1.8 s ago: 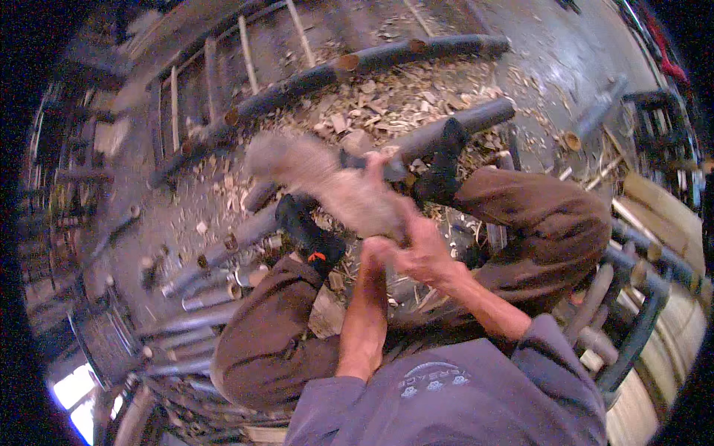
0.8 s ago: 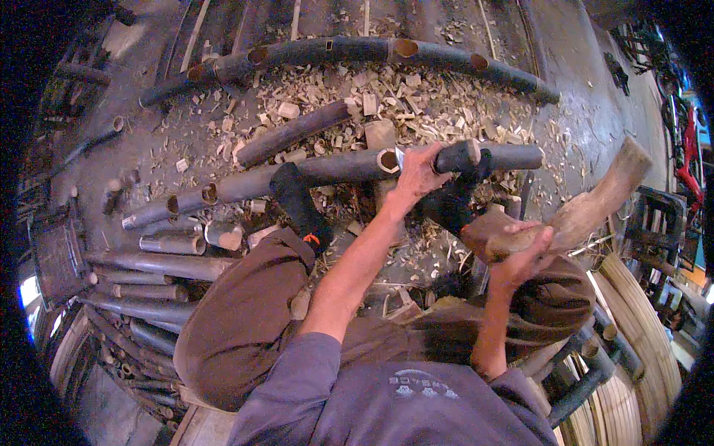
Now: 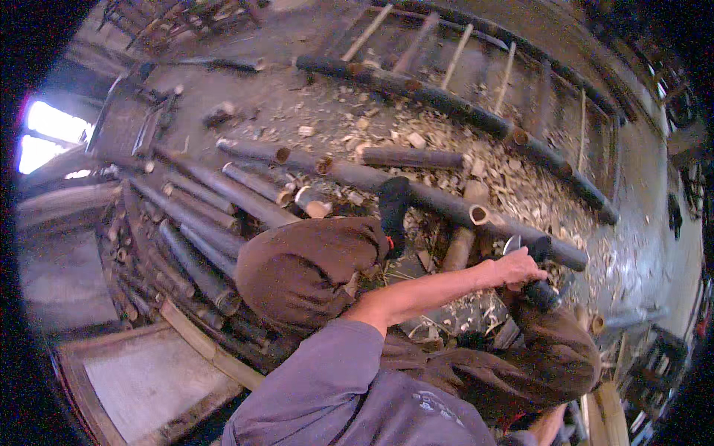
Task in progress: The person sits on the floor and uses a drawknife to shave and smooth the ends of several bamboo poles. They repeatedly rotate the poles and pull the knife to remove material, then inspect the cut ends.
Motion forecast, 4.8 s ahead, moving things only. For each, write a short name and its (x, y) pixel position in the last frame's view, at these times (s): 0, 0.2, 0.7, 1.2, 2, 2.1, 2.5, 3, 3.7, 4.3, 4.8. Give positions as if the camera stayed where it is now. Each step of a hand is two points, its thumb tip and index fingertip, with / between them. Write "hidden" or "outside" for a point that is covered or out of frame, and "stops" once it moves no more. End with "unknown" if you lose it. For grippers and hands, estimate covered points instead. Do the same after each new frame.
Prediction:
curved knife with black handle: (530, 279) (518, 269) (587, 272) (568, 411) (523, 423) (521, 418) outside (611, 361) (469, 244) (488, 231) (463, 244)
left hand: (523, 281)/(532, 279) (520, 268)/(528, 265) (529, 250)/(559, 217) (417, 211)/(433, 184) (424, 209)/(434, 181) (425, 209)/(433, 181) (432, 218)/(442, 187) (435, 217)/(444, 188) (488, 249)/(461, 248) (484, 210)/(494, 224) (468, 226)/(462, 245)
right hand: (583, 300)/(586, 297) (562, 293)/(567, 288) (591, 293)/(589, 289) (566, 417)/(570, 410) (528, 405)/(529, 405) (526, 405)/(526, 403) outside (628, 358)/(628, 337) (461, 239)/(458, 240) (485, 235)/(487, 223) (462, 251)/(461, 240)

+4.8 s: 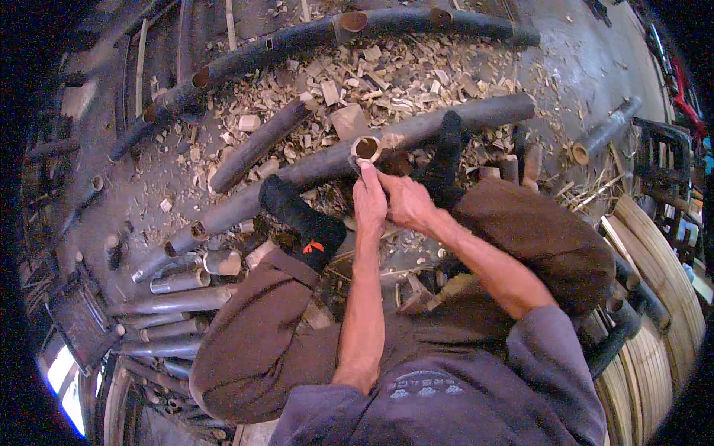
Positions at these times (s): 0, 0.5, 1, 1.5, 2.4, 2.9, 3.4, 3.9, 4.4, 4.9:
curved knife with black handle: (377, 182) (392, 174) (383, 178) (383, 177) (393, 144) (397, 136) (359, 158) (416, 208) (453, 43) (323, 129)
left hand: (369, 160)/(379, 178) (380, 158)/(387, 170) (369, 160)/(376, 169) (399, 157)/(377, 168) (377, 127)/(398, 138) (381, 121)/(407, 140) (363, 142)/(346, 146) (340, 123)/(330, 125) (308, 100)/(321, 105) (272, 114)/(288, 106)
right hand: (381, 192)/(373, 178) (391, 192)/(380, 166) (380, 199)/(374, 164) (358, 181)/(363, 167) (395, 156)/(384, 137) (404, 154)/(394, 140) (348, 153)/(341, 141) (416, 234)/(422, 187) (481, 12)/(452, 3) (291, 115)/(299, 107)

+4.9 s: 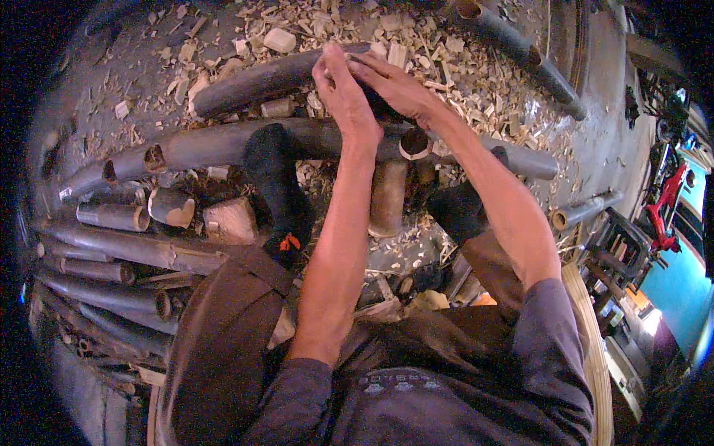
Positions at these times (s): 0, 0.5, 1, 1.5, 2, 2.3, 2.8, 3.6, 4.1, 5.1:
curved knife with black handle: (377, 100) (454, 143) (438, 114) (409, 99) (446, 100) (383, 113) (422, 108) (427, 100) (457, 126) (425, 102)
left hand: (329, 51)/(344, 49) (508, 128)/(503, 116) (487, 69)/(481, 62) (460, 56)/(454, 55) (480, 61)/(471, 53) (372, 56)/(364, 54) (465, 54)/(462, 59) (422, 34)/(397, 27) (510, 92)/(503, 83) (466, 54)/(458, 54)
right hand: (354, 65)/(353, 58) (479, 105)/(473, 99) (477, 88)/(459, 74) (451, 61)/(424, 57) (478, 78)/(446, 68) (372, 86)/(356, 76) (450, 72)/(439, 58) (431, 48)/(402, 48) (499, 106)/(477, 79) (459, 64)/(429, 59)

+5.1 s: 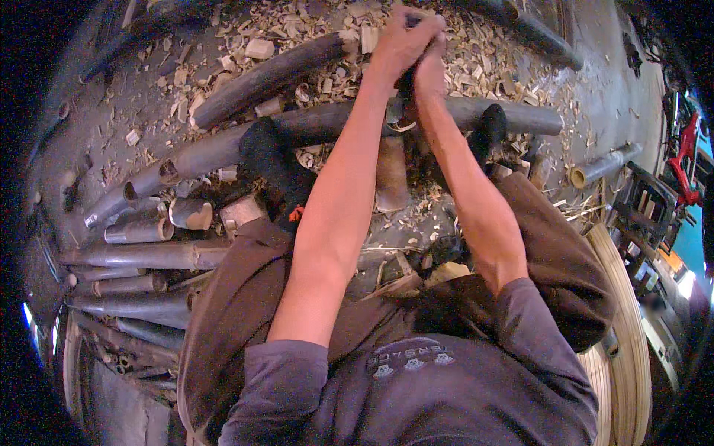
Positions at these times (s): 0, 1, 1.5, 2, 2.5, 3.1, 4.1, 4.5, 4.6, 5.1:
curved knife with black handle: (409, 76) (456, 124) (496, 92) (427, 172) (429, 157) (417, 158) (418, 162) (451, 137) (442, 108) (414, 156)
left hand: (434, 22)/(428, 25) (513, 107)/(508, 99) (338, 117)/(350, 84) (424, 116)/(423, 134) (441, 159)/(408, 134) (432, 143)/(411, 163) (441, 146)/(411, 159) (447, 110)/(438, 131) (427, 87)/(435, 101) (421, 132)/(389, 146)
right hand: (433, 34)/(408, 36) (482, 93)/(472, 86) (508, 96)/(539, 88) (407, 198)/(437, 190) (395, 176)/(430, 143) (401, 165)/(416, 140) (406, 155)/(423, 131) (438, 148)/(430, 120) (440, 132)/(423, 108) (397, 171)/(393, 129)

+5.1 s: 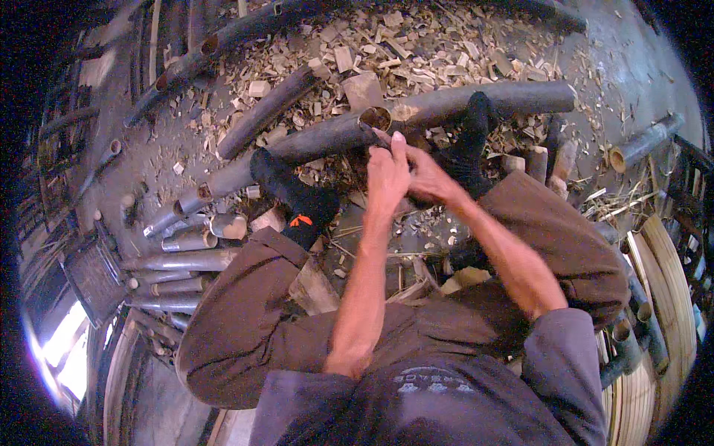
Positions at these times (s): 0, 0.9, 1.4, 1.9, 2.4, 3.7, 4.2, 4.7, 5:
curved knife with black handle: (402, 158) (341, 140) (366, 116) (400, 20) (332, 92) (433, 109) (360, 94) (379, 73) (343, 125)
left hand: (398, 133)/(382, 153) (364, 127)/(345, 134) (347, 73)/(379, 86) (294, 48)/(334, 55) (282, 65)/(302, 56) (477, 65)/(474, 68) (325, 37)/(322, 41) (357, 16)/(361, 16) (283, 102)/(288, 103)
right hand: (381, 175)/(376, 135) (323, 139)/(332, 128) (373, 164)/(400, 96) outside (290, 69)/(300, 62) (463, 76)/(455, 64) (338, 41)/(330, 61) (371, 25)/(350, 34) (300, 97)/(305, 100)

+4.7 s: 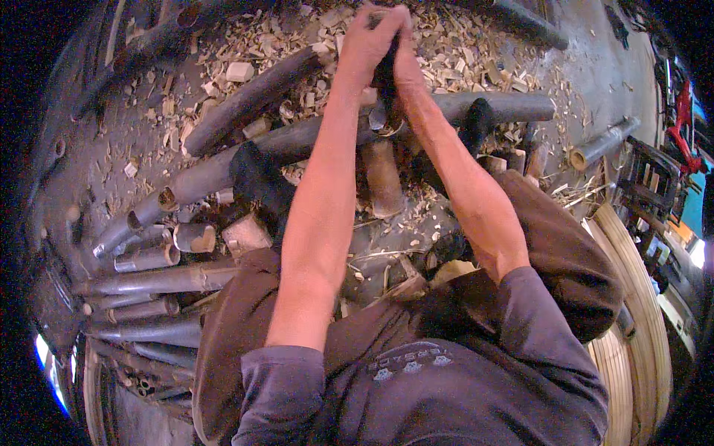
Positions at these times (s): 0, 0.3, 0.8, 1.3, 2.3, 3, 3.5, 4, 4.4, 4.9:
curved knife with black handle: (386, 72) (343, 125) (388, 77) (410, 83) (405, 160) (415, 164) (413, 103) (385, 162) (386, 167) (349, 129)
left hand: (382, 10)/(378, 11) (279, 95)/(280, 96) (411, 30)/(419, 33) (395, 58)/(389, 90) (411, 138)/(402, 156) (433, 131)/(415, 154) (400, 84)/(422, 99) (393, 138)/(368, 151) (378, 135)/(373, 152) (363, 109)/(339, 107)
right hand: (387, 21)/(354, 26) (298, 91)/(293, 94) (410, 42)/(413, 35) (436, 81)/(466, 68) (394, 165)/(403, 130) (406, 160)/(407, 139) (421, 123)/(408, 103) (361, 175)/(358, 146) (369, 183)/(364, 131) (351, 111)/(347, 106)

